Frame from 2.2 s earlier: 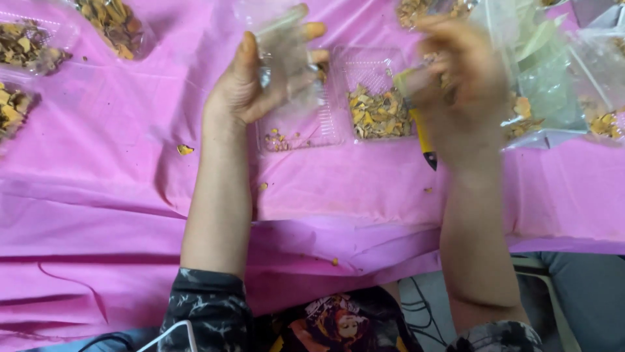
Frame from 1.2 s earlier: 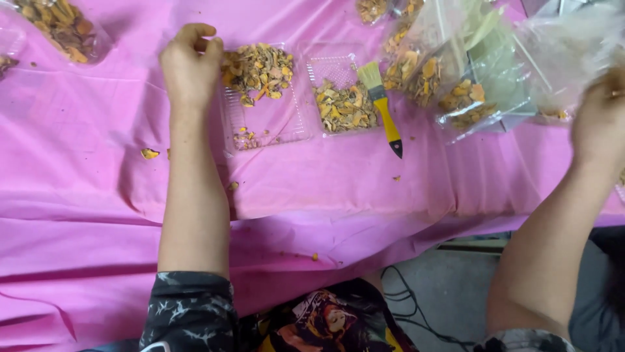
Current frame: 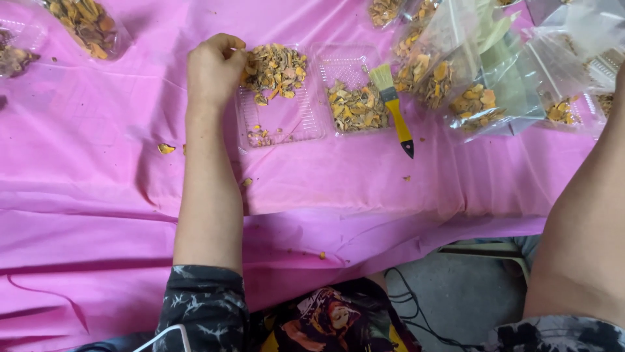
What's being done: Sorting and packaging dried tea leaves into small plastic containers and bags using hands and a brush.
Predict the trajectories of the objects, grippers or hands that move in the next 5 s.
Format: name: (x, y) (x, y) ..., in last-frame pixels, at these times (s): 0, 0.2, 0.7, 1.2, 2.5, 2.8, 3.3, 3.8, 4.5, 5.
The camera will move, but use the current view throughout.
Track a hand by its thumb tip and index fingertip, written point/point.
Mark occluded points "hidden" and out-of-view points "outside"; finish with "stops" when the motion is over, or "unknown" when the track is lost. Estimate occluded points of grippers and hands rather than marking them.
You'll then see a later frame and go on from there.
clear plastic zip bag: (563, 59) (560, 57) (539, 66) (517, 69) hidden (337, 41) (258, 14) (266, 43) (280, 60) (293, 65)
left hand: (237, 56)/(245, 49) (239, 58)/(248, 54) (242, 65)/(251, 62) (241, 63)/(252, 61) (236, 24)/(229, 2) (243, 21)/(253, 9) (203, 2)/outside (341, 94)/outside (349, 104)/outside (344, 111)/(333, 24)

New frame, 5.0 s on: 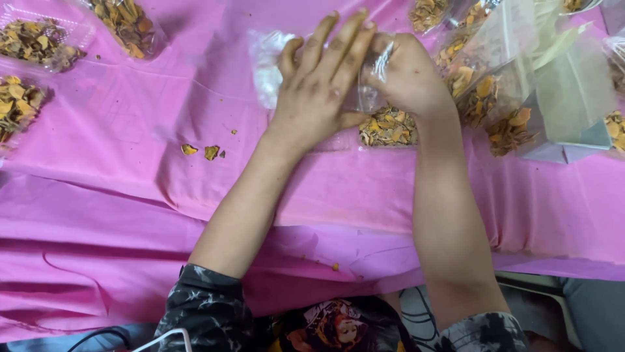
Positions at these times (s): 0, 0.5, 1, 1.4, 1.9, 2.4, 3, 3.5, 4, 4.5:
clear plastic zip bag: (317, 68) (333, 65) (307, 69) (318, 59) (240, 51) (228, 77) (245, 78) (255, 75) (272, 70) (254, 47)
bunch of dried yellow-brown tea leaves: (300, 74) (300, 74) (300, 74) (300, 74) (300, 74) (298, 72) (313, 70) (317, 63) (309, 87) (287, 79)
left hand: (369, 120)/(363, 27) (365, 115)/(353, 23) (365, 116)/(362, 21) (371, 114)/(368, 13) (296, 73)/(263, 38) (292, 101)/(269, 69) (302, 102)/(286, 69) (313, 91)/(290, 36) (316, 67)/(313, 37) (256, 17)/(266, 6)
right hand: (350, 69)/(343, 58) (354, 54)/(362, 57) (354, 71)/(348, 66) (354, 48)/(353, 52) (314, 66)/(320, 35) (302, 92)/(295, 59) (306, 85)/(290, 56) (313, 62)/(302, 42) (328, 22)/(332, 1) (287, 116)/(282, 57)

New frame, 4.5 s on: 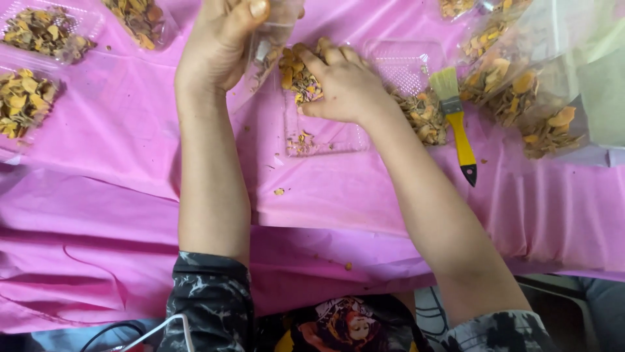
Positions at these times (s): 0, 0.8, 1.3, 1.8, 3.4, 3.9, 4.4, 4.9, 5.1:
clear plastic zip bag: (268, 41) (243, 66) (264, 73) (284, 72) (264, 45) (248, 62) (287, 68) (297, 67) (294, 59)
bunch of dried yellow-brown tea leaves: (303, 73) (330, 56) (329, 65) (318, 44) hidden hidden hidden (343, 38) (341, 39)
left hand: (270, 8)/outside (316, 87)/(299, 33) (325, 93)/(312, 50) (335, 66)/(329, 29) (319, 8)/(277, 4) (318, 75)/(298, 14) (344, 92)/(332, 32) (342, 82)/(339, 21) (343, 70)/(334, 6)
right hand: (302, 112)/(297, 48) (338, 64)/(319, 45) (342, 70)/(315, 45) (347, 29)/(338, 23) (315, 112)/(313, 40) (305, 86)/(326, 72) outside (368, 11)/(363, 3) (354, 22)/(348, 15)

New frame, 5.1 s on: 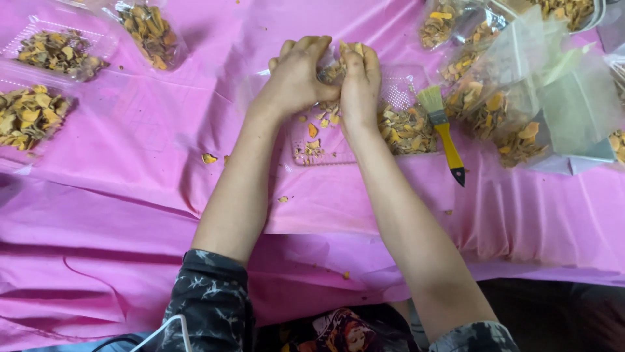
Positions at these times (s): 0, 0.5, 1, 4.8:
clear plastic zip bag: (293, 83) (296, 81) (310, 88) hidden
bunch of dried yellow-brown tea leaves: (337, 66) (335, 71) (343, 83) hidden
left hand: (338, 93)/(328, 38) (343, 95)/(331, 34) (352, 106)/(349, 48) unknown
right hand: (347, 53)/(342, 46) (353, 62)/(340, 40) (369, 30)/(361, 22) (299, 112)/(285, 95)

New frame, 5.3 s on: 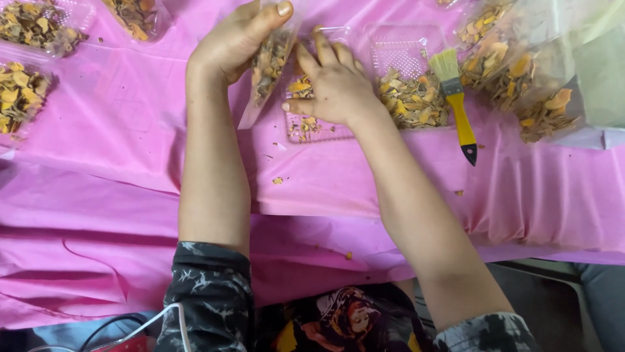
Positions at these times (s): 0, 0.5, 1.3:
clear plastic zip bag: (269, 64) (266, 63) (302, 33)
left hand: (293, 8)/outside (292, 14)/(279, 24) (334, 65)/outside
right hand: (284, 106)/(296, 46) (292, 79)/(306, 79) outside/(341, 10)

